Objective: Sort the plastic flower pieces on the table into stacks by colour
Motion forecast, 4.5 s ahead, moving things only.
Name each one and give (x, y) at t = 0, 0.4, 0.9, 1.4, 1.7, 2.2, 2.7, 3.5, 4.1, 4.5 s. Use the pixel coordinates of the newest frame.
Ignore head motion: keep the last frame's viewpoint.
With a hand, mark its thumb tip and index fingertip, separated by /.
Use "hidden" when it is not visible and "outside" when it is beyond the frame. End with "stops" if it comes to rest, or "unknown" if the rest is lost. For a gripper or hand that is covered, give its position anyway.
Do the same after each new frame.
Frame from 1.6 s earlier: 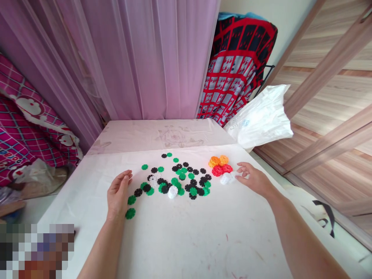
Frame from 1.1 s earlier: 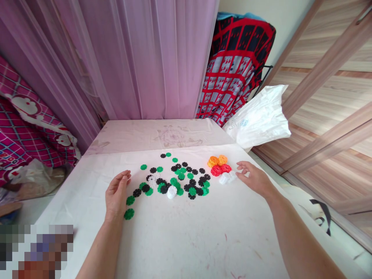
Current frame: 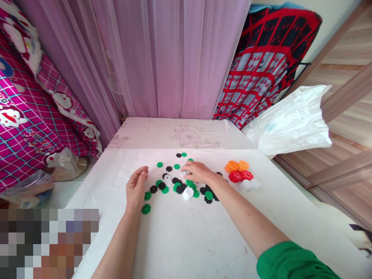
white flower piece: (184, 172) (191, 171) (252, 179) (249, 182) hidden hidden hidden hidden hidden hidden
white flower piece: (169, 177) (169, 177) (169, 177) (169, 177) (169, 177) (170, 175) (181, 174) (254, 181) hidden hidden
white flower piece: (167, 179) (167, 179) (167, 179) (167, 179) (167, 179) (168, 176) (180, 176) stops
right hand: (185, 177)/(180, 173) (191, 176)/(190, 173) (251, 181)/(252, 180) (249, 184)/(250, 182) (247, 175)/(244, 176) (170, 178)/(171, 175) (182, 173)/(182, 172) (259, 183)/(258, 178) (235, 174)/(232, 176) (186, 181)/(177, 178)

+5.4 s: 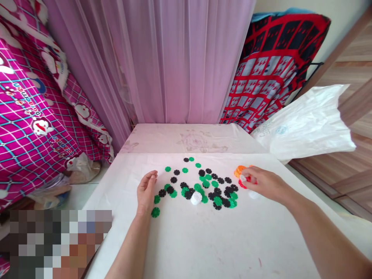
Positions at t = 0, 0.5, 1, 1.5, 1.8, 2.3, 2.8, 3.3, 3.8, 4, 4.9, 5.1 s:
white flower piece: (243, 177) (265, 184) (262, 187) hidden hidden hidden hidden hidden hidden hidden hidden hidden
stack of white flower pieces: (196, 198) (196, 198) (196, 198) (196, 198) (196, 198) (196, 197) (218, 197) (249, 199) (249, 199) (249, 199) (247, 192) (247, 192)
right hand: (244, 181)/(242, 180) (264, 186)/(263, 183) (261, 188)/(259, 185) (253, 188)/(248, 185) (208, 206)/(205, 183) (197, 201)/(197, 182) (218, 201)/(221, 182) (246, 202)/(253, 191) (253, 216)/(249, 209) (251, 214)/(243, 207) (250, 202)/(243, 198) (246, 204)/(240, 199)

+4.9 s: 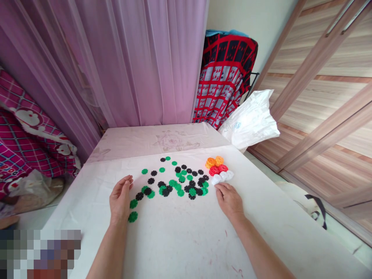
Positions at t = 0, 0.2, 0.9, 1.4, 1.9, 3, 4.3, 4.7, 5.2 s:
pile of green and black flower pieces: (176, 183) (176, 183) (163, 183) stops
black flower piece: hidden hidden hidden hidden hidden hidden (179, 199) (168, 204) (168, 206)
left hand: (129, 180)/(130, 178) (129, 180)/(130, 178) (132, 180)/(133, 177) (168, 196)/(151, 178) (154, 170)/(147, 162) (151, 199)/(154, 193) (140, 201)/(144, 192) stops
right hand: (219, 188)/(214, 186) (216, 190)/(211, 187) (169, 180)/(170, 170) (166, 166)/(165, 160) (159, 163)/(155, 159) (188, 189)/(181, 189) (181, 201)/(181, 197) (168, 208)/(168, 204) (168, 210)/(168, 205)

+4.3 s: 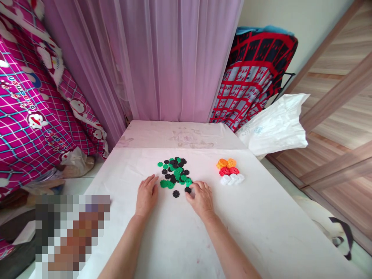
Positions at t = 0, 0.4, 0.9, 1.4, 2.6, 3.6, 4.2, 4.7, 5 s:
black flower piece: (188, 190) (178, 192) (177, 193) (199, 177) stops
black flower piece: (176, 194) (176, 194) (178, 195) (199, 179) stops
right hand: (189, 191)/(190, 188) (178, 195)/(178, 191) (177, 196)/(178, 193) (198, 180)/(199, 180) (188, 192)/(186, 184) (192, 187)/(194, 186) stops

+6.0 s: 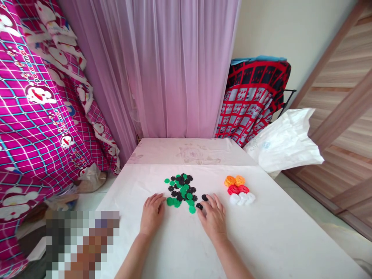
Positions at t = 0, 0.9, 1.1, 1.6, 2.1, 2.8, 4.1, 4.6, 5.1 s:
black flower piece: (199, 206) (213, 200) (209, 196) (205, 197) stops
right hand: (200, 207)/(200, 205) (213, 200)/(213, 200) (208, 197)/(210, 196) (205, 198)/(206, 195) (206, 199)/(206, 197) (206, 200)/(205, 197) (207, 197)/(208, 196) (207, 199)/(208, 198) (205, 200)/(207, 198)

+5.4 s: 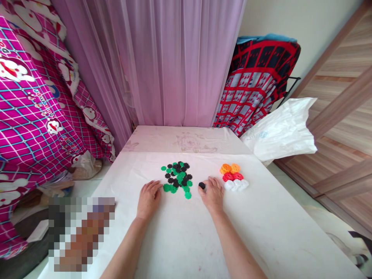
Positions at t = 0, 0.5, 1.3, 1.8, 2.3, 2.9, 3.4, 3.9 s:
black flower piece: (184, 184) (184, 184) (184, 186) (183, 186) (203, 181) (201, 182) stops
right hand: (202, 186)/(203, 184) (186, 192)/(186, 187) (181, 187)/(184, 185) (180, 187)/(182, 184) (203, 182)/(204, 180) (201, 184)/(200, 179) (202, 187)/(200, 182) (202, 187)/(201, 183)

